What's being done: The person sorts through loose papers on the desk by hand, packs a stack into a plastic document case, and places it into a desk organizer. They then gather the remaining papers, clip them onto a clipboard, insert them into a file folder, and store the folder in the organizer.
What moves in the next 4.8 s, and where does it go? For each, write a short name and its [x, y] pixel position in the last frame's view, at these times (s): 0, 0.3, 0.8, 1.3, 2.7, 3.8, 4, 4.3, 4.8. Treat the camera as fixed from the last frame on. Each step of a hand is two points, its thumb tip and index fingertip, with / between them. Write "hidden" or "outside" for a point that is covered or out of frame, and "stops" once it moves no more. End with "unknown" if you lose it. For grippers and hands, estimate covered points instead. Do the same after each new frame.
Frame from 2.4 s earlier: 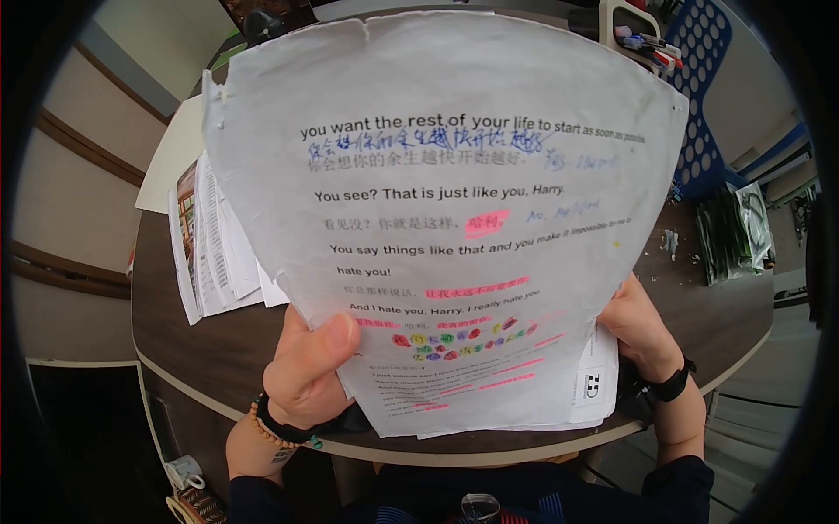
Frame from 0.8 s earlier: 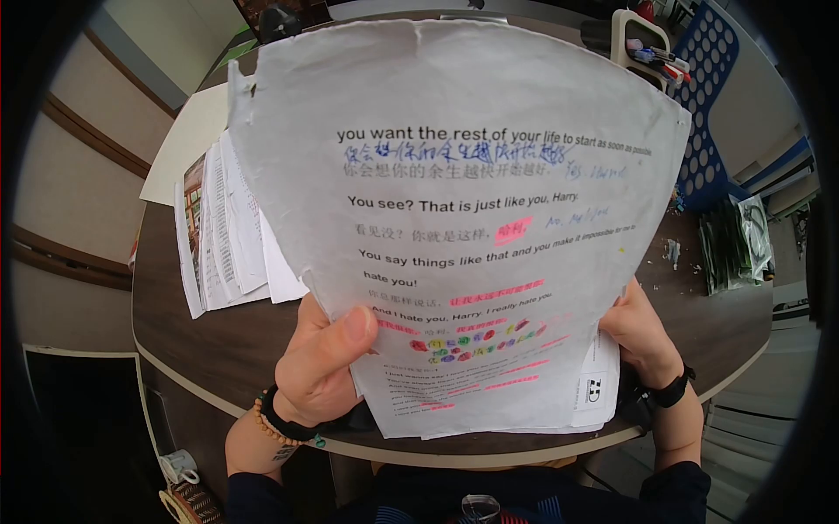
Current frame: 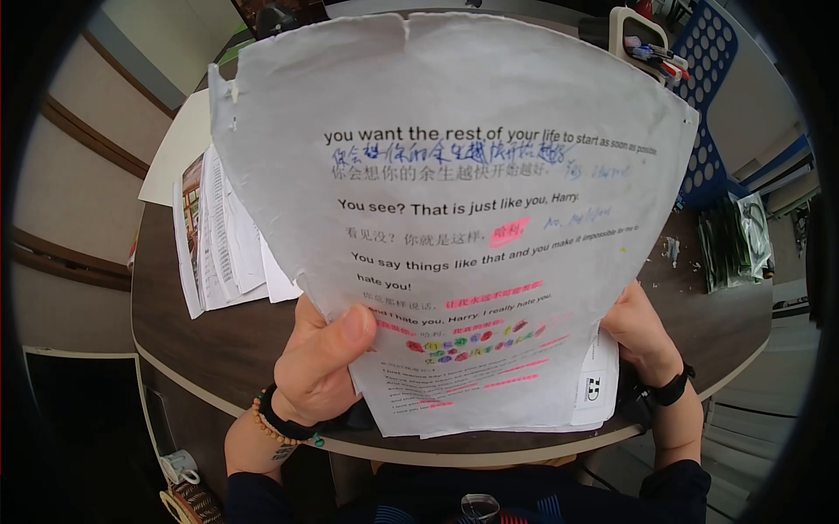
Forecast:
thick stack of papers: [594, 385] [594, 386] [594, 387] [595, 362] [524, 301] [532, 330] [546, 290] [532, 266] [551, 266]
dialogue sheet with pink highlights: hidden hidden [463, 251] [489, 265] [516, 296] [532, 330] [551, 284] [538, 260] [558, 258]
right hand: [574, 312]/[566, 270] [572, 310]/[568, 265] [571, 310]/[569, 261] [589, 276]/[566, 272] [583, 351]/[566, 274] [595, 354]/[556, 279] [611, 305]/[577, 250] [630, 300]/[589, 245] [610, 279]/[587, 245]

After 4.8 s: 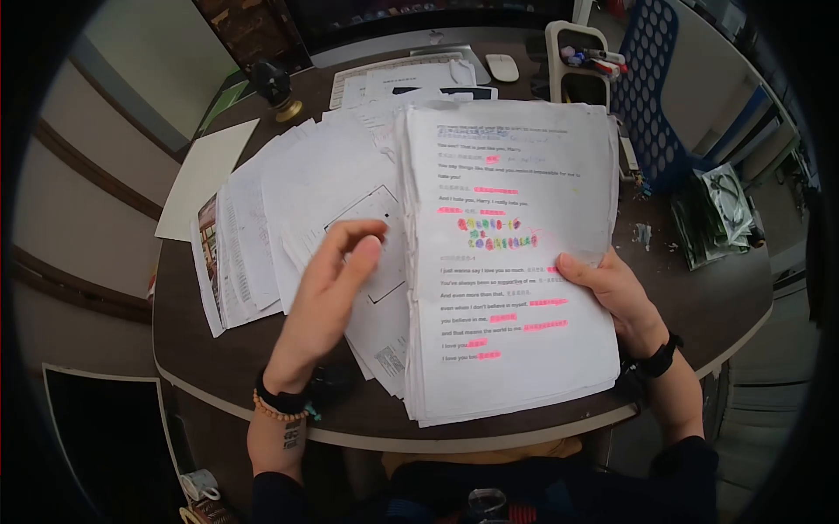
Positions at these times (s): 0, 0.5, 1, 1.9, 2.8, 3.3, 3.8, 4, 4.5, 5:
thick stack of papers: [509, 259] [550, 250] [539, 263] [529, 247] [531, 258] [538, 257] [533, 262] [534, 261] [529, 260] [555, 252]
dialogue sheet with pink highlights: [514, 252] [602, 229] [592, 234] [574, 238] [575, 240] [584, 229] [580, 249] [577, 254] [577, 256] [595, 219]
folded floor plan sheet: [378, 255] [396, 269] [387, 272] [363, 301] [362, 281] [365, 265] [361, 274] [360, 279] [356, 281] [335, 219]
left hand: [379, 251]/[380, 233] [340, 263]/[295, 208] [311, 237]/[276, 194] [301, 240]/[280, 216] [323, 263]/[294, 215] [340, 271]/[261, 188] [343, 278]/[269, 189] [328, 272]/[271, 197] [327, 268]/[288, 210] [281, 238]/[300, 225]
right hand: [558, 262]/[542, 238] [598, 244]/[565, 226] [592, 251]/[556, 232] [585, 267]/[552, 250] [584, 268]/[554, 249] [593, 262]/[558, 246] [589, 273]/[556, 256] [589, 275]/[557, 254] [590, 277]/[559, 253] [600, 250]/[559, 236]

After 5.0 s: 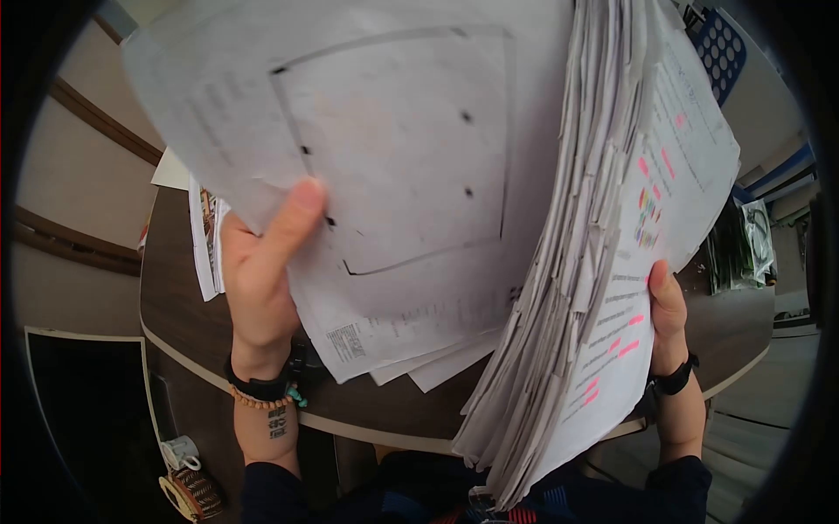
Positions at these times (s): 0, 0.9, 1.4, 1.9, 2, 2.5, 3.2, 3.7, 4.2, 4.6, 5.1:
thick stack of papers: [610, 255] [542, 264] [597, 401] hidden hidden hidden [592, 268] [573, 276] [566, 278] [551, 286] [536, 281]
dialogue sheet with pink highlights: [655, 229] [547, 261] hidden hidden hidden hidden hidden hidden hidden hidden hidden
folded floor plan sheet: [393, 177] [118, 247] [453, 231] [496, 266] [497, 269] [487, 258] [527, 268] [554, 268] [555, 275] [546, 281] [533, 278]
left hand: [315, 193]/[339, 178] [190, 176]/[213, 139] [262, 180]/[309, 158] [262, 204]/[288, 234] [260, 210]/[287, 240] [286, 181]/[291, 232] [466, 222]/[458, 215] [496, 219]/[424, 129] [500, 159]/[483, 116] [483, 163]/[467, 124] [330, 231]/[293, 187]
right hand: [659, 263]/[613, 239] [595, 275]/[575, 261] [597, 281]/[579, 268] [597, 276]/[576, 265] [597, 279]/[577, 267] [599, 283]/[578, 272] [615, 245]/[574, 263] [599, 279]/[576, 257] [598, 282]/[576, 259] [590, 294]/[573, 265] [587, 290]/[571, 267]

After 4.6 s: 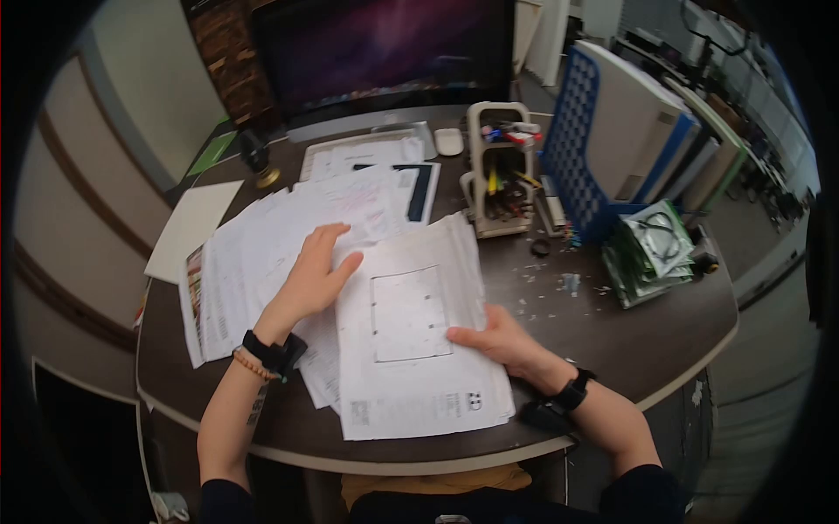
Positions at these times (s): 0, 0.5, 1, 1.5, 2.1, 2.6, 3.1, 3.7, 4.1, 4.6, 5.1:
thick stack of papers: [422, 334] [411, 333] [410, 326] [420, 325] [431, 325] [403, 328] [406, 329] [411, 327] [453, 328] [418, 332] [413, 331]
printed table sheet with yellow highlight: hidden [310, 312] [282, 286] [344, 277] [412, 326] [412, 327] [413, 328] [414, 328] [451, 310] hidden hidden
faint sketch sheet with logo: hidden hidden hidden hidden [303, 298] [303, 298] [318, 316] [300, 292] [307, 281] [404, 337] [415, 331]
left hand: [357, 260]/[348, 234] [276, 313]/[252, 285] [248, 289]/[256, 286] [255, 264]/[287, 247] [358, 305]/[354, 284] [323, 296]/[311, 265] [293, 295]/[267, 271] [273, 295]/[272, 294] [235, 271]/[259, 266] [353, 324]/[357, 328] [305, 304]/[273, 278]
right hand: [449, 334]/[444, 317] [446, 332]/[441, 319] [450, 325]/[445, 312] [455, 323]/[448, 311] [455, 326]/[448, 311] [449, 314]/[438, 308] [446, 332]/[441, 313] stops

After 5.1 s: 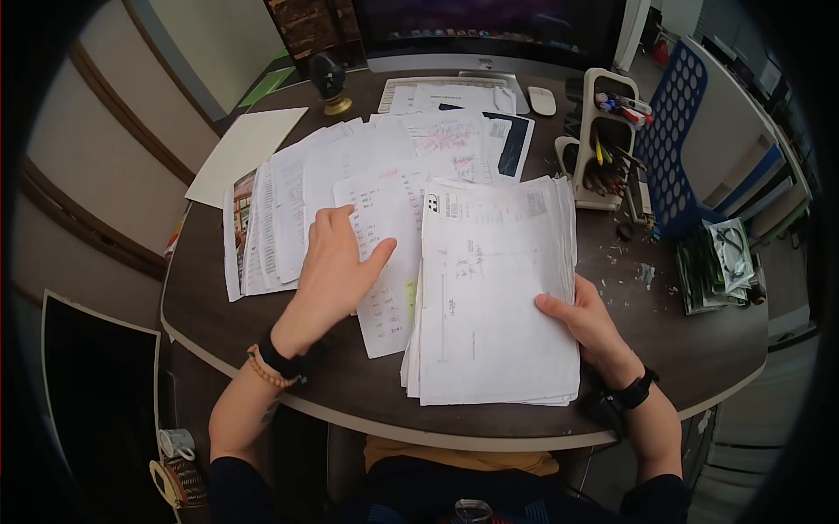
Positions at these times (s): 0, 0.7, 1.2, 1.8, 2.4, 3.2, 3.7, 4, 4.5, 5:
thick stack of papers: [498, 293] [496, 290] [505, 394] [546, 398] [556, 404] [557, 405] [539, 392] [498, 372] [491, 376] [491, 375]
faint sketch sheet with logo: [497, 293] [498, 290] [505, 393] [544, 401] hidden hidden [540, 394] [499, 374] stops
number list sheet with green sticky note: [383, 255] [355, 163] [477, 188] [473, 221] [472, 235] [470, 239] [461, 243] [461, 204] [488, 163] [492, 165]
left hand: [382, 245]/[346, 211] [298, 165]/[307, 160] [355, 168]/[384, 150] [367, 191]/[392, 177] [368, 218]/[394, 187] [367, 218]/[396, 185] [363, 227]/[401, 197] [359, 202]/[390, 175] [341, 222]/[367, 171] [339, 220]/[371, 176]
right hand: [540, 298]/[535, 278] [542, 294]/[534, 280] [553, 292]/[546, 275] [554, 304]/[548, 287] [556, 304]/[550, 291] [570, 309]/[562, 295] [557, 299]/[548, 288] [542, 301]/[534, 284] [546, 307]/[540, 292] [545, 306]/[538, 292]

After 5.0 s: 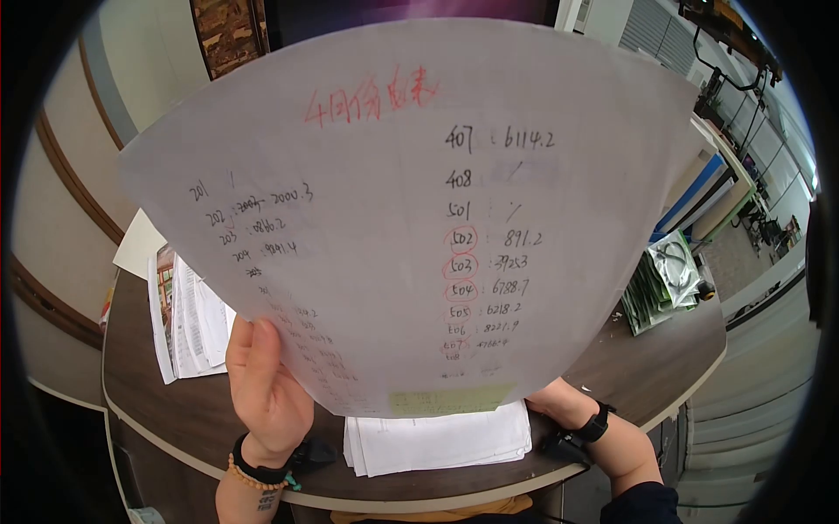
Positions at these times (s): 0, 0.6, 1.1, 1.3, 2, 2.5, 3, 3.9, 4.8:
thick stack of papers: [439, 440] [437, 437] [433, 435] [425, 356] [431, 356] stops
faint sketch sheet with logo: [443, 440] [441, 437] [437, 434] [425, 356] stops
number list sheet with green sticky note: [406, 249] [399, 250] [408, 236] [148, 309] [122, 348] [135, 361] [134, 365] [139, 353] hidden
left hand: [247, 330]/[275, 275] [255, 335]/[282, 278] [226, 275]/[272, 257] [208, 291]/[222, 307] [195, 326]/[214, 372] [191, 335]/[215, 384] [212, 348]/[239, 397] [246, 356]/[274, 406] unknown

